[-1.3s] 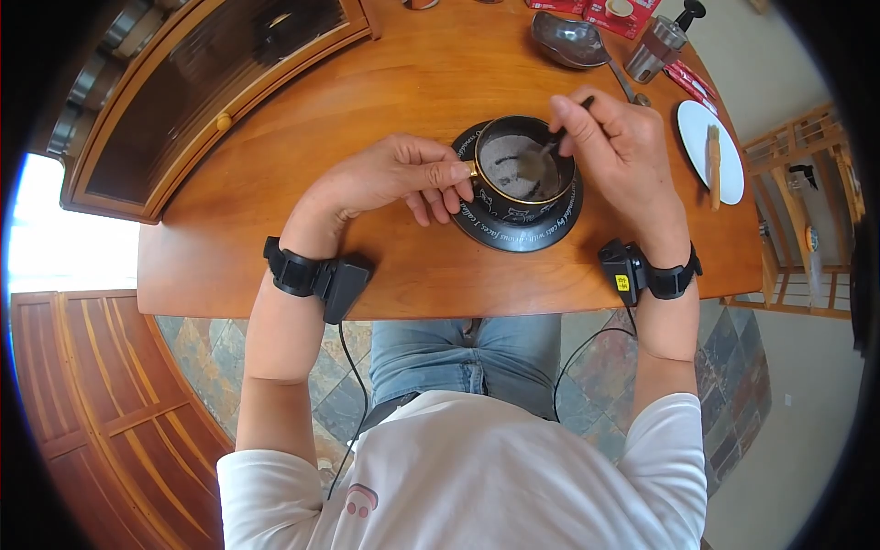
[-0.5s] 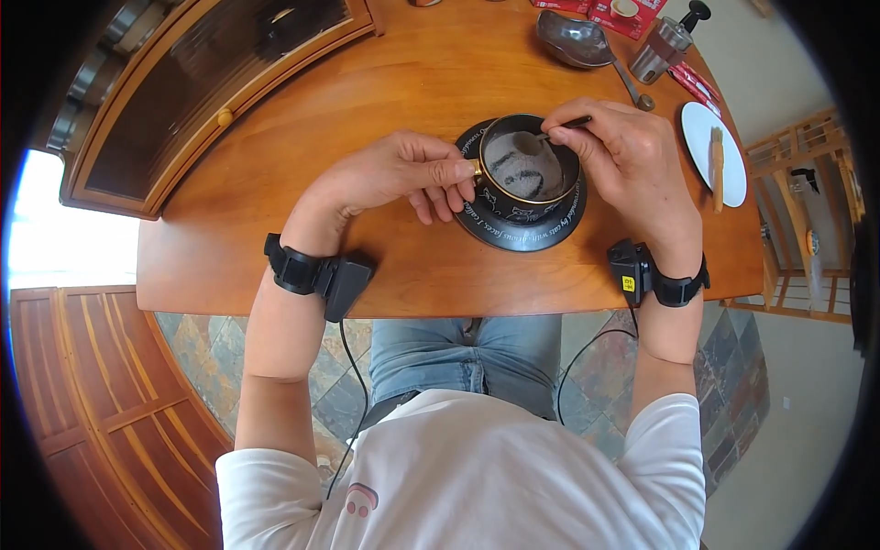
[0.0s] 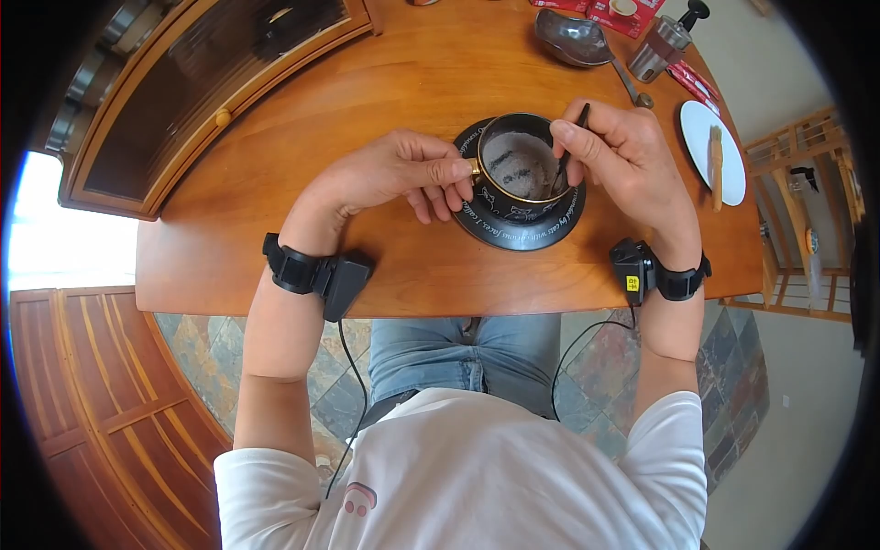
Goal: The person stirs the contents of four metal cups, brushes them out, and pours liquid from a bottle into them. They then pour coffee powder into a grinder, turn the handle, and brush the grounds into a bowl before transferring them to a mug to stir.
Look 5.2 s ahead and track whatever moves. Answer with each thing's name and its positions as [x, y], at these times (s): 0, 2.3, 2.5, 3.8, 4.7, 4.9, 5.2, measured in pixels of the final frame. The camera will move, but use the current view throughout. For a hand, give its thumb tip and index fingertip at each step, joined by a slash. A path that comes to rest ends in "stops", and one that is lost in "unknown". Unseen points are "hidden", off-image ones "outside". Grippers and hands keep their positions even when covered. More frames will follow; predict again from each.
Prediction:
small black-handled spoon: [568, 153] [556, 143] [545, 135] [542, 132] [532, 135] [548, 155] [563, 144]
right hand: [556, 129]/[565, 156] [555, 116]/[572, 137] [557, 121]/[559, 131] [544, 116]/[540, 136] [534, 119]/[523, 136] [547, 127]/[540, 166] [550, 119]/[565, 142]

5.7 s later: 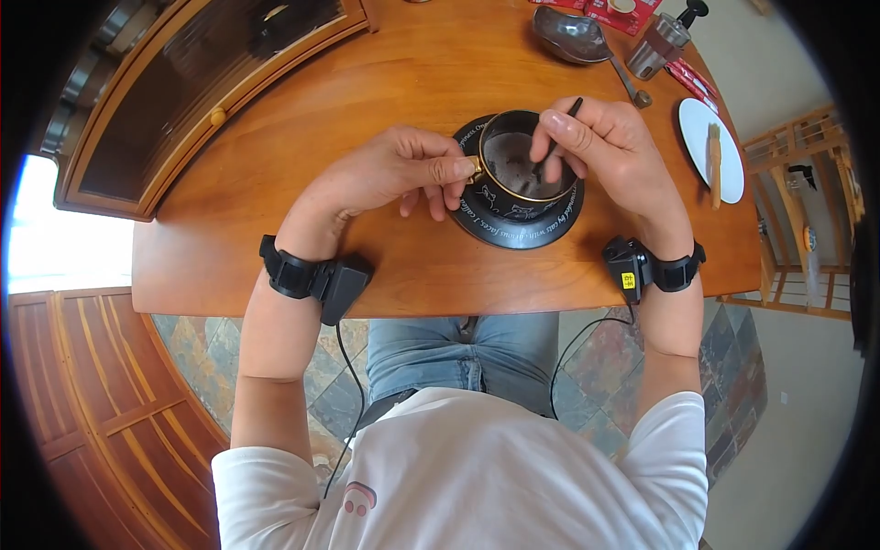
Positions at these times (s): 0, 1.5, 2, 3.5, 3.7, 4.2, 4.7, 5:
small black-handled spoon: [551, 146] [558, 155] [554, 118] [552, 122] [545, 147] [548, 124] [569, 136] [545, 142]
right hand: [546, 118]/[542, 156] [552, 130]/[550, 161] [568, 100]/[554, 106] [557, 99]/[551, 119] [546, 122]/[536, 152] [551, 103]/[545, 122] [568, 100]/[571, 129] [548, 123]/[539, 152]

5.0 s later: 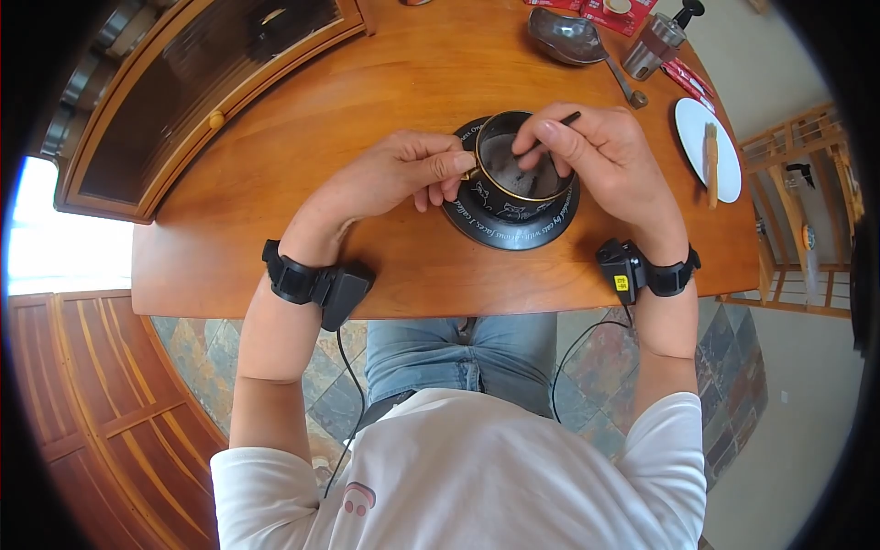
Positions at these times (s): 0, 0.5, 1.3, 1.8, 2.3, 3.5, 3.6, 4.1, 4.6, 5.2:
small black-handled spoon: [538, 143] [540, 126] [544, 131] [538, 131] [534, 141] [560, 146] [554, 142] [560, 150] [550, 154] [551, 157]
right hand: [541, 124]/[532, 153] [544, 108]/[538, 123] [544, 107]/[544, 138] [539, 117]/[547, 130] [539, 114]/[526, 150] [547, 113]/[555, 141] [544, 108]/[555, 130] [547, 119]/[548, 152] [543, 131]/[539, 164] [541, 132]/[538, 163]

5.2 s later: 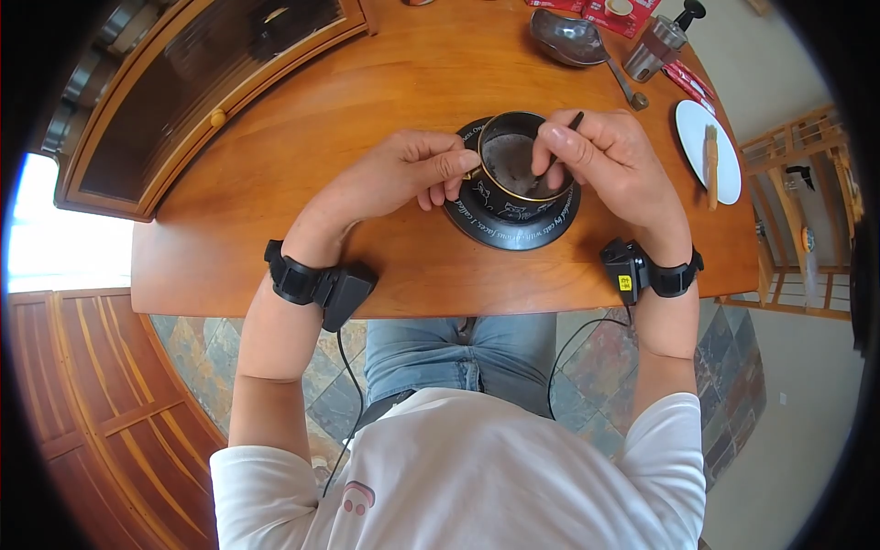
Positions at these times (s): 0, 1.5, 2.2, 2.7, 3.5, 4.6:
small black-handled spoon: [554, 158] [543, 128] [538, 131] [537, 147] [533, 138] [553, 153]
right hand: [544, 134]/[540, 164] [548, 113]/[542, 127] [545, 122]/[543, 127] [538, 132]/[529, 154] [540, 123]/[529, 136] [553, 133]/[549, 156]

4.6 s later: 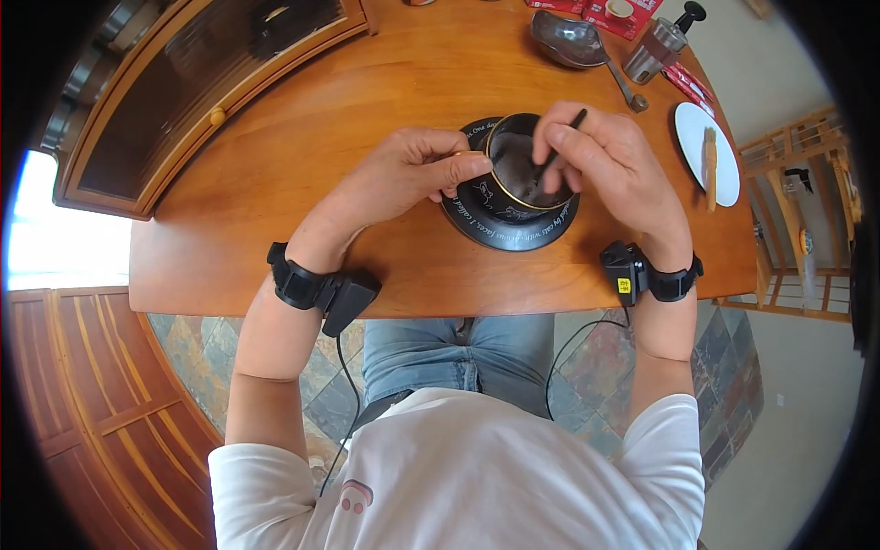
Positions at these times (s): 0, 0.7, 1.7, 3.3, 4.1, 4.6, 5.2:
small black-handled spoon: [553, 155] [543, 156] [551, 132] [554, 153] [554, 129] [562, 154] [556, 160]
right hand: [554, 135]/[549, 158] [534, 132]/[531, 161] [553, 115]/[559, 124] [532, 130]/[544, 162] [547, 101]/[556, 127] [547, 120]/[559, 153] [541, 133]/[547, 173]

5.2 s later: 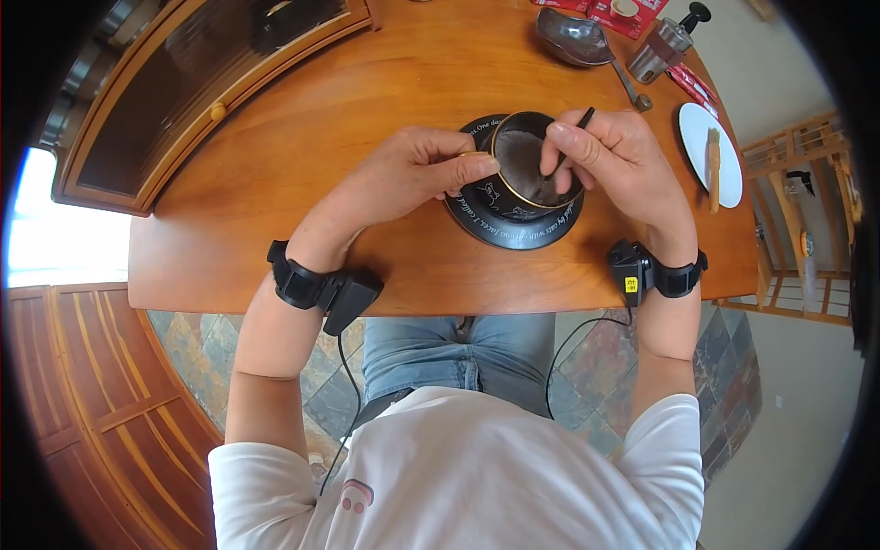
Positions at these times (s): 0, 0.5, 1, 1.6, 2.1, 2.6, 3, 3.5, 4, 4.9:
small black-handled spoon: [562, 158] [538, 138] [558, 133] [548, 131] [547, 150] [545, 153] [554, 134] [556, 128] [543, 149] [542, 139]
right hand: [548, 131]/[553, 172] [539, 123]/[532, 146] [556, 104]/[555, 139] [546, 113]/[538, 136] [543, 125]/[539, 161] [550, 122]/[539, 159] [559, 108]/[549, 140] [560, 105]/[559, 119] [528, 122]/[540, 153] [546, 112]/[537, 148]

